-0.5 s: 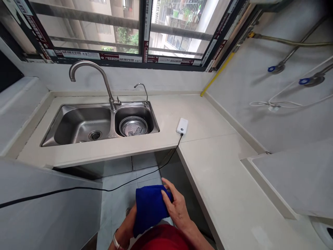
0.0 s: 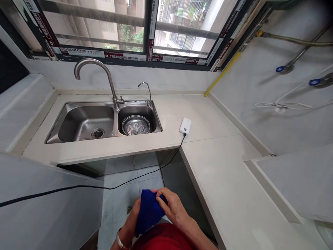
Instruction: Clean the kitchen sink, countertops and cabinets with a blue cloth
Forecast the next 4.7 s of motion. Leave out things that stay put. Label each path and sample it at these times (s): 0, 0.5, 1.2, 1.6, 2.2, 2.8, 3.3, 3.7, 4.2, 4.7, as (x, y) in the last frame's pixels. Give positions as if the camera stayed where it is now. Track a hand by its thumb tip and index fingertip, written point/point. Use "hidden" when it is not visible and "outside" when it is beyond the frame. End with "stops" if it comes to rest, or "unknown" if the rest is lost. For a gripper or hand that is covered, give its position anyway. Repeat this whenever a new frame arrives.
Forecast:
blue cloth: (149, 211) (149, 202) (151, 199) (148, 199) (148, 199) (149, 201) (157, 203) (150, 201) (171, 179) (179, 153)
right hand: (158, 197)/(156, 198) (165, 190)/(163, 191) (159, 186)/(164, 198) (151, 183)/(154, 193) (152, 175)/(158, 186) (158, 181)/(156, 188) (163, 184)/(150, 202) (158, 185)/(153, 190) (180, 168)/(170, 171) (182, 144)/(177, 147)

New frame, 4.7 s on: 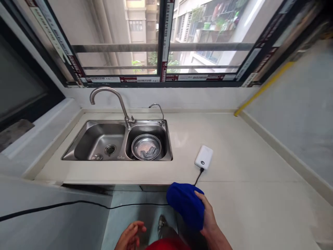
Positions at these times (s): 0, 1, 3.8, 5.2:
blue cloth: (187, 203) (164, 173) (158, 166) (159, 170)
dark gray scouring pad: hidden hidden (118, 116) (104, 136)
left hand: (137, 222)/(142, 224) (137, 147)/(140, 153) (115, 119)/(115, 120) (100, 141)/(100, 140)
right hand: (193, 191)/(186, 192) (167, 167)/(167, 168) (157, 168)/(159, 165) (159, 171)/(162, 169)

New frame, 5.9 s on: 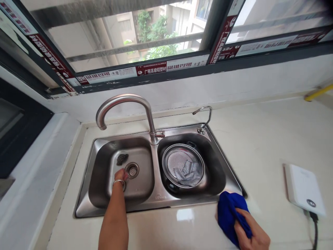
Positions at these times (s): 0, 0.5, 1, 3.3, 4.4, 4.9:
blue cloth: (232, 217) (231, 217) (237, 215) (162, 205) (156, 191) (174, 204)
left hand: (125, 167)/(126, 169) (153, 164)/(153, 163) (195, 205)/(204, 208) (146, 193)/(160, 185) unknown
right hand: (236, 222)/(235, 213) (236, 221)/(233, 210) (254, 204)/(237, 197) (160, 172)/(163, 174) (192, 170)/(192, 170) outside/(171, 210)

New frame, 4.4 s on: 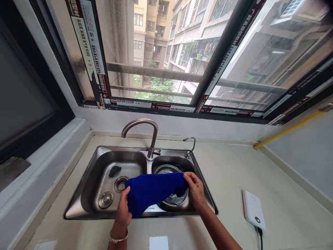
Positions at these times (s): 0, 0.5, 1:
blue cloth: (155, 190) (170, 197) outside
right hand: (184, 174)/(183, 178) (174, 226)/(167, 203) outside

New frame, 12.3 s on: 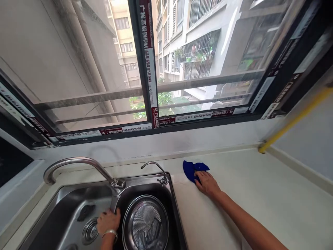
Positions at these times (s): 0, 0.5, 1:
blue cloth: (194, 170) (181, 160) (150, 166)
left hand: (116, 208)/(109, 212) (116, 204)/(114, 207) (117, 206)/(115, 206)
right hand: (196, 179)/(194, 177) (179, 165)/(178, 161) (146, 167)/(144, 166)

